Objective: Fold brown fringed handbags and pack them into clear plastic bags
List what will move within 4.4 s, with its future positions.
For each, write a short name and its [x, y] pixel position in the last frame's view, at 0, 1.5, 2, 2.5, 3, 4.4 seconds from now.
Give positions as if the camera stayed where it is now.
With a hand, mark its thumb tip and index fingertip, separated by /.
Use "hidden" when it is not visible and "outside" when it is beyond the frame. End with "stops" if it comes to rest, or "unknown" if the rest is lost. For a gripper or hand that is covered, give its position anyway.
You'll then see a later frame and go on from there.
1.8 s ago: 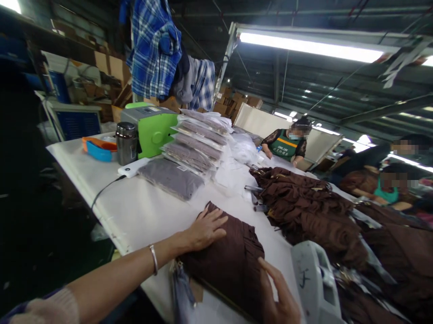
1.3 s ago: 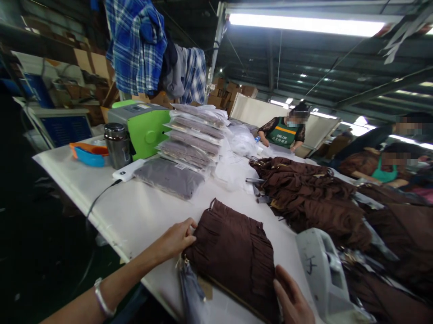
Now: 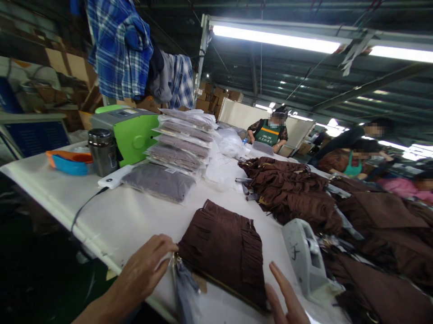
brown fringed handbag: [222, 252] [223, 241] [225, 239] [227, 246] [229, 241] [224, 233]
left hand: [168, 258]/[181, 250] [176, 258]/[182, 241] [183, 250]/[184, 258] [167, 226]/[174, 231] [196, 221]/[203, 210] [208, 204]/[208, 198]
right hand: [269, 283]/[269, 264] [214, 262]/[208, 262] [220, 266]/[215, 265] [216, 269]/[213, 278] [221, 266]/[217, 268] [279, 236]/[266, 238]

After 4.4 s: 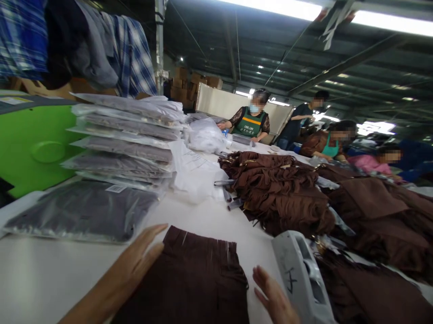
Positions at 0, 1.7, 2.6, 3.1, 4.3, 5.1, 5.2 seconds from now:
brown fringed handbag: [193, 290] [167, 316] [172, 316] [169, 313] outside [163, 316] [162, 316]
left hand: [163, 251]/[168, 231] [151, 271]/[171, 247] [165, 261]/[173, 264] unknown
right hand: [271, 272]/[255, 266] outside/[180, 295] [190, 273]/[186, 280] [171, 323]/[168, 318] [159, 293]/[141, 284] [172, 249]/[167, 252] [170, 252]/[166, 255]

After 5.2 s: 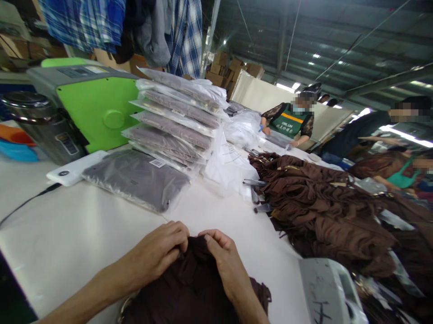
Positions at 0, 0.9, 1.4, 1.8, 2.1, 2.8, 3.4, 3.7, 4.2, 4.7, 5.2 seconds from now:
brown fringed handbag: [193, 293] [197, 322] outside [194, 320] [189, 320] [193, 320] outside [196, 322] outside outside outside
left hand: [178, 249]/[184, 256] [174, 252]/[187, 255] [219, 288]/[234, 264] outside/[253, 305] [233, 303]/[239, 305] outside [231, 320]/[251, 316] outside [189, 263]/[201, 239] [111, 297]/[139, 267] [112, 316]/[137, 315]
right hand: [204, 237]/[198, 237] [281, 283]/[269, 270] outside/[261, 284] [264, 315]/[251, 298] outside [276, 316]/[258, 299] outside [280, 307]/[274, 272] outside/[245, 302] outside/[200, 283] outside/[148, 321]

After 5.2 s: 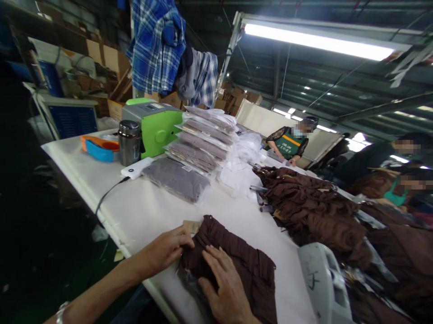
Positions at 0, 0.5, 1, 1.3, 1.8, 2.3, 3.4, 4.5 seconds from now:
left hand: [181, 249]/[195, 249] [189, 247]/[198, 234] [182, 243]/[198, 226] [182, 261]/[198, 239] [207, 240]/[214, 222] [206, 257]/[211, 259] [220, 214]/[218, 206] [220, 232]/[229, 228]
right hand: [207, 281]/[201, 254] [189, 263]/[188, 240] [207, 254]/[195, 253] [215, 264]/[204, 264] [274, 272]/[275, 254] [275, 281]/[273, 264] [258, 269]/[261, 249] [259, 258]/[261, 240]

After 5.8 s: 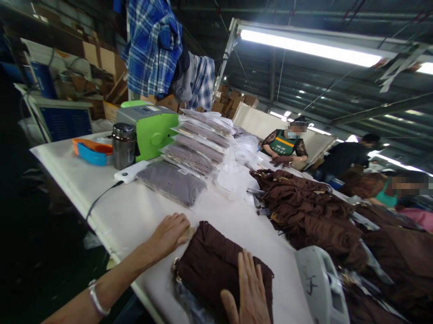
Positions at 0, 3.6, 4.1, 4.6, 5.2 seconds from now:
brown fringed handbag: [222, 273] hidden [238, 276] stops
small translucent plastic pouch: hidden hidden hidden [267, 306] [253, 279]

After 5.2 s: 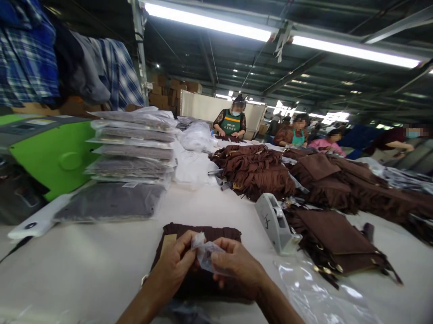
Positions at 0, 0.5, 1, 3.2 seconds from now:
small translucent plastic pouch: [208, 254] [202, 263] [194, 245] [197, 223]
white translucent packing bag: [193, 168] [193, 168] [193, 168] [209, 170]
left hand: [199, 247]/[203, 250] [199, 241]/[201, 231] [205, 254]/[216, 244] [198, 173]/[199, 181]
right hand: [214, 256]/[212, 251] [207, 251]/[207, 237] [221, 243]/[214, 232] [223, 209]/[224, 202]

